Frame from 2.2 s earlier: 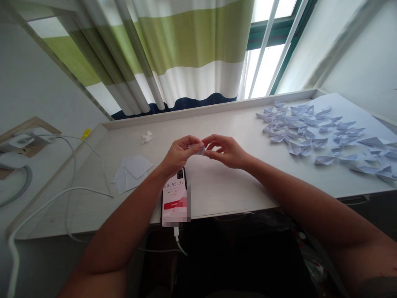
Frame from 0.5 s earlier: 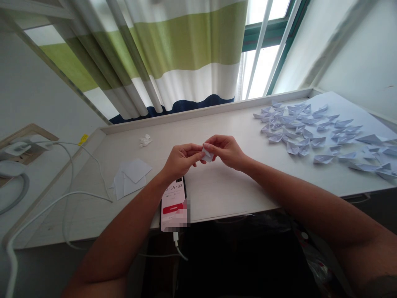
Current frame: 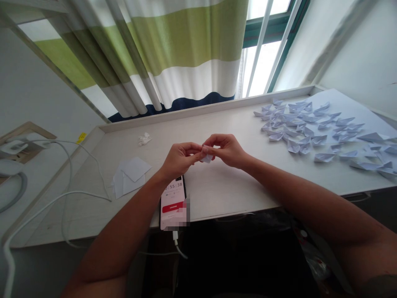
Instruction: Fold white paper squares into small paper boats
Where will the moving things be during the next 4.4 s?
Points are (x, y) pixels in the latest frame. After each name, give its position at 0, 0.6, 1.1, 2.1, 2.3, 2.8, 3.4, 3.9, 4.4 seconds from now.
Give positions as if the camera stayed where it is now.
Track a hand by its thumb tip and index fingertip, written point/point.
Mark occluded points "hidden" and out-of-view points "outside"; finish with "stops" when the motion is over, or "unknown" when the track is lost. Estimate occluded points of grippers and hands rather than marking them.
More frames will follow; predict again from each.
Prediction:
left hand: (210, 155)/(207, 151) (211, 154)/(207, 152) (209, 153)/(207, 151) (208, 153)/(207, 152) (209, 154)/(207, 152) (209, 154)/(207, 153) (210, 151)/(207, 156) (206, 146)/(203, 155) (202, 143)/(199, 149)

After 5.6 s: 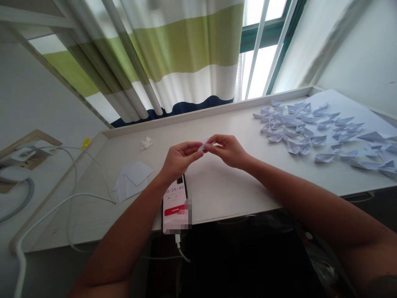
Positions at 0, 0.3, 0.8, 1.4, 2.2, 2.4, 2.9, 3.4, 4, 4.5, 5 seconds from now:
left hand: (207, 154)/(203, 144) (205, 151)/(202, 150) (204, 153)/(197, 147) (207, 151)/(203, 151) (209, 159)/(209, 150) (209, 157)/(207, 147) (206, 149)/(202, 145) (202, 150)/(201, 146) (200, 146)/(198, 141) (202, 145)/(198, 145) (205, 148)/(202, 148)
right hand: (203, 147)/(204, 149) (203, 146)/(207, 147) (203, 148)/(211, 141) (201, 148)/(207, 152) (199, 151)/(208, 156) (199, 153)/(209, 154) (203, 147)/(210, 150) (202, 149)/(200, 139) (202, 148)/(204, 142) (203, 146)/(206, 141) (204, 145)/(208, 142)

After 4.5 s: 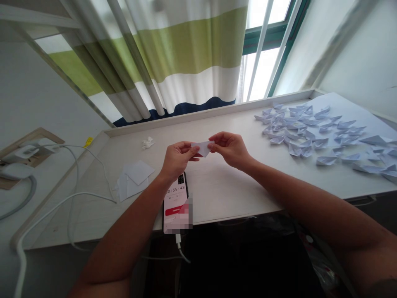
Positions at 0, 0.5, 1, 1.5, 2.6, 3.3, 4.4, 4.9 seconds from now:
small folded white paper: (202, 148) (202, 147) (203, 144) (204, 152) (204, 156) (204, 157) (208, 150) (206, 149)
left hand: (204, 146)/(199, 145) (207, 148)/(204, 149) (203, 148)/(203, 145) (206, 148)/(201, 149) (208, 148)/(204, 153) (206, 149)/(204, 155) (207, 155)/(203, 153) (208, 156)/(204, 150)
right hand: (205, 146)/(208, 142) (206, 145)/(210, 142) (205, 147)/(205, 147) (209, 150)/(208, 153) (201, 153)/(204, 152) (201, 156)/(204, 154) (206, 146)/(207, 146) (205, 152)/(204, 147)

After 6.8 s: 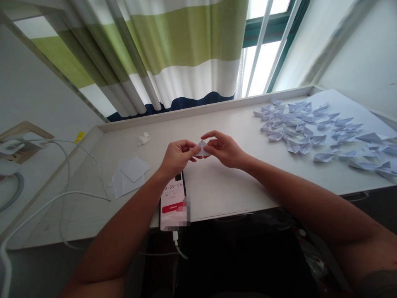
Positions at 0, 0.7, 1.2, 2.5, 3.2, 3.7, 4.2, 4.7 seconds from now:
small folded white paper: (202, 149) (204, 146) (202, 145) (209, 156) (211, 157) (202, 144) stops
left hand: (206, 147)/(200, 149) (206, 150)/(202, 143) (203, 147)/(201, 145) (210, 158)/(207, 158) (212, 160)/(209, 162) (203, 145)/(199, 142) (205, 148)/(204, 141) (205, 148)/(203, 143)
right hand: (201, 148)/(202, 141) (202, 150)/(200, 143) (202, 146)/(200, 147) (202, 147)/(206, 156) (200, 144)/(217, 160) (204, 147)/(199, 144) (202, 146)/(204, 143) (201, 145)/(205, 148)

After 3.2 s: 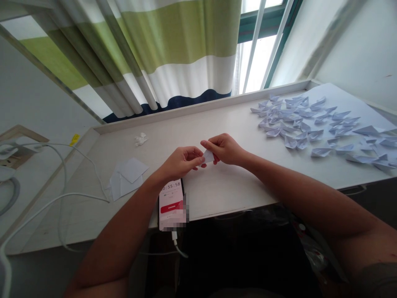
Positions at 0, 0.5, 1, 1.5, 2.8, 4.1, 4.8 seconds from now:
small folded white paper: (208, 156) (198, 143) (200, 145) (200, 145) (202, 145) (205, 150) (204, 147)
left hand: (209, 158)/(206, 161) (199, 144)/(195, 141) (201, 147)/(201, 140) (202, 146)/(200, 142) (198, 143)/(196, 140) (198, 144)/(196, 142) (200, 148)/(199, 147)
right hand: (196, 143)/(215, 159) (200, 146)/(196, 143) (198, 145)/(200, 142) (197, 144)/(202, 147) (199, 141)/(201, 143) (197, 154)/(200, 149) (196, 147)/(201, 148)

